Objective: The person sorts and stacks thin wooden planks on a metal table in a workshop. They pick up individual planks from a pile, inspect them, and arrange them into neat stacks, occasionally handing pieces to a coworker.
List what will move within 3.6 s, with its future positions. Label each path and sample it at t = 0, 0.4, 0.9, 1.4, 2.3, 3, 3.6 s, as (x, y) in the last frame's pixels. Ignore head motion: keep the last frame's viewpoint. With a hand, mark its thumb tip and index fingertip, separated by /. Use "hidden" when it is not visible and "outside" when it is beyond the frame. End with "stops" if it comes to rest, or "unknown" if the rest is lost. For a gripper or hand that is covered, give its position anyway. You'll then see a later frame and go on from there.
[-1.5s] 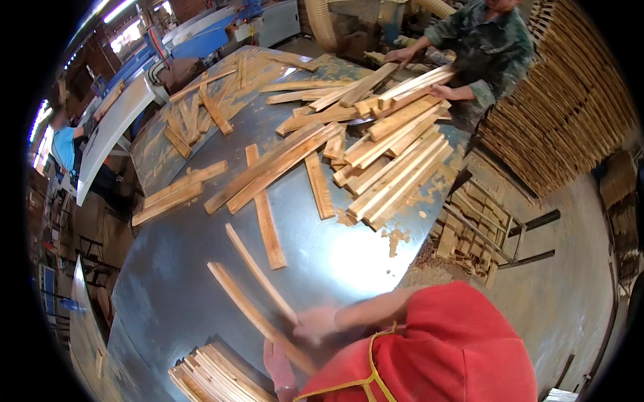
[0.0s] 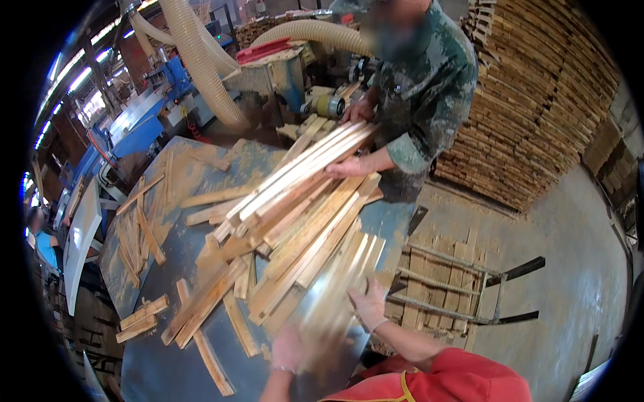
bundle of pale wooden planks: (337, 296) (343, 318) outside outside outside outside outside
long brown wooden plank: hidden (229, 262) (229, 262) (229, 262) (229, 262) (227, 356) outside
left hand: (317, 343)/(301, 331) (342, 340)/(329, 329) outside outside outside outside outside
right hand: (352, 291)/(367, 275) (349, 315)/(362, 305) outside outside (223, 391)/(206, 386) (238, 370)/(219, 352) outside

